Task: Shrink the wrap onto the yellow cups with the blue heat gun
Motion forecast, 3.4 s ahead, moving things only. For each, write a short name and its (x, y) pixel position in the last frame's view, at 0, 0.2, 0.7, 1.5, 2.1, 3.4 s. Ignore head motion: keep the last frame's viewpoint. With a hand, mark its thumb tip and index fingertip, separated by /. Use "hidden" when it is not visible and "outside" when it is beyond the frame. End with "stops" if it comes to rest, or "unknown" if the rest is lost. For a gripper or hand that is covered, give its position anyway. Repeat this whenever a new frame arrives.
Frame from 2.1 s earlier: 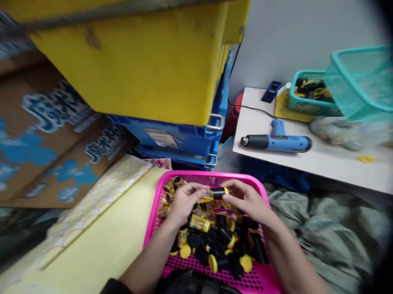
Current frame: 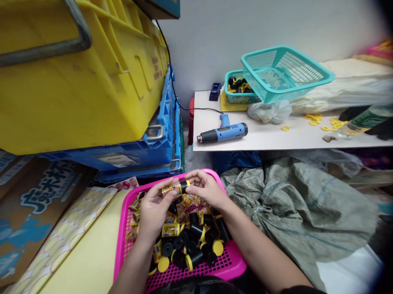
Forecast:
black cup with yellow lid: (182, 187) (177, 193) (179, 196) hidden hidden hidden
yellow printed shrink sleeve: (171, 190) (174, 194) (178, 197) hidden hidden hidden
left hand: (177, 191)/(172, 181) (183, 195)/(178, 185) (190, 201)/(181, 188) (183, 250)/(188, 223) (188, 195)/(185, 189) (160, 185)/(156, 180)
right hand: (184, 190)/(183, 181) (183, 194)/(183, 183) (187, 188)/(175, 187) (192, 194)/(198, 192) (187, 197)/(185, 185) (175, 196)/(182, 194)

